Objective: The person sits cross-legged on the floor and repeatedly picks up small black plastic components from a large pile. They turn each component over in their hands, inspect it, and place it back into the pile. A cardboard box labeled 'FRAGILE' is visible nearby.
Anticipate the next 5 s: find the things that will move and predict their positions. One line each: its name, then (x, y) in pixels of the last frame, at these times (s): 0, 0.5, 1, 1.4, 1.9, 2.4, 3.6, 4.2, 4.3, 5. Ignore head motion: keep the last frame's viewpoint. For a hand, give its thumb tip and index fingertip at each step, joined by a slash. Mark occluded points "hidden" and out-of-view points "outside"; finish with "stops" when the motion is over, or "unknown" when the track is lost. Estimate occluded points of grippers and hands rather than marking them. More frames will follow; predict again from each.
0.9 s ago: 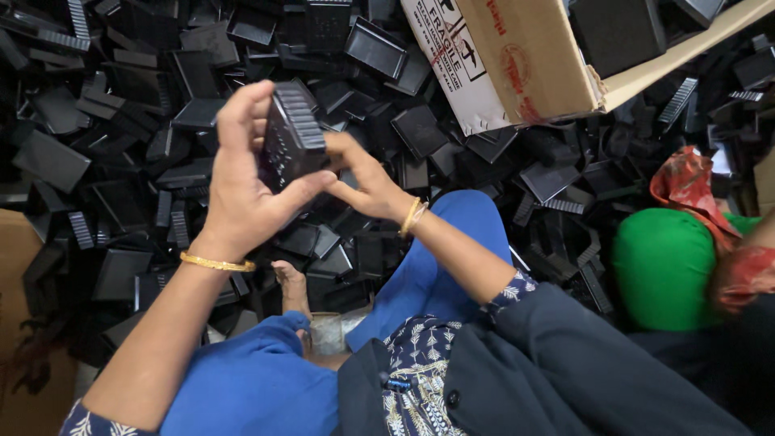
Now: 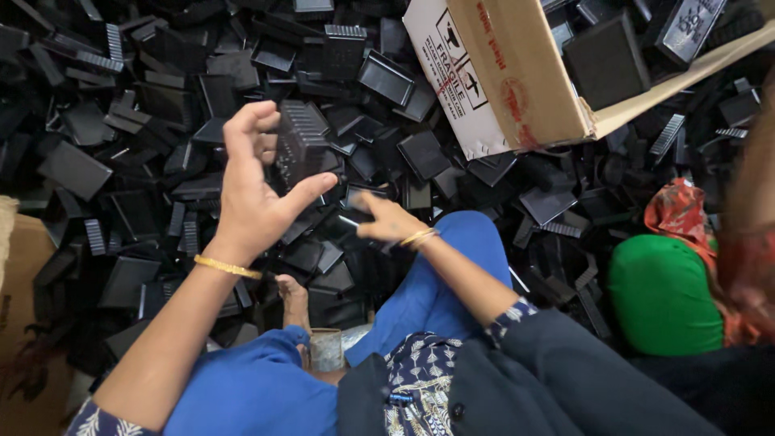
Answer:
black ribbed plastic case: (302, 145) (348, 175) (372, 151) (409, 116) hidden hidden hidden hidden hidden hidden
black ribbed plastic case: hidden hidden hidden hidden hidden hidden (310, 173) (341, 185) (346, 184) (367, 175)
left hand: (334, 184)/(274, 111) (362, 218)/(341, 152) (347, 197)/(340, 149) (346, 187)/(320, 121) (340, 183)/(319, 132) (338, 185)/(326, 135) (347, 213)/(303, 153) (362, 239)/(341, 168) (363, 239)/(340, 169) (335, 195)/(334, 158)
right hand: (363, 231)/(353, 196) (356, 216)/(379, 140) (398, 166)/(403, 116) (473, 117)/(485, 87) (320, 275)/(311, 246) (316, 259)/(316, 249) (342, 218)/(345, 174) (358, 226)/(387, 156) (360, 228)/(390, 156) (397, 184)/(391, 137)

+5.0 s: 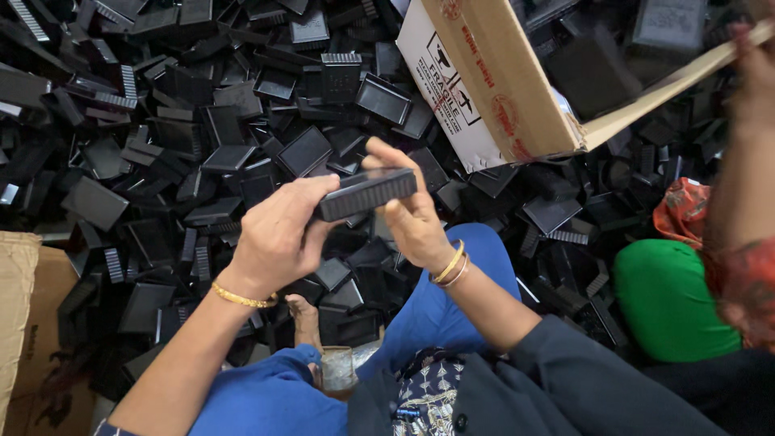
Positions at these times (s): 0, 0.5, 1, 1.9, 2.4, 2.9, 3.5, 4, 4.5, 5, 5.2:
black ribbed plastic case: hidden hidden hidden (309, 206) (246, 169) (336, 195) (370, 184) (391, 165) hidden hidden hidden
black ribbed plastic case piece: (427, 167) (427, 167) (427, 167) (427, 167) (427, 167) (427, 167) hidden hidden hidden (394, 172) (353, 200)
left hand: (337, 215)/(333, 180) (339, 204)/(308, 149) (337, 213)/(327, 174) (321, 217)/(293, 172) (216, 165)/(244, 145) (335, 228)/(321, 169) (360, 244)/(351, 173) (335, 207)/(318, 160) (331, 209)/(317, 167) (344, 217)/(326, 160) (362, 236)/(345, 164)
right hand: (397, 201)/(390, 156) (460, 109)/(499, 87) (355, 253)/(341, 234) (376, 225)/(369, 206) (375, 228)/(363, 211) (362, 224)/(367, 150) (400, 189)/(405, 131) (445, 157)/(450, 133) (403, 187)/(410, 148) (389, 195)/(406, 143) (370, 209)/(380, 161)

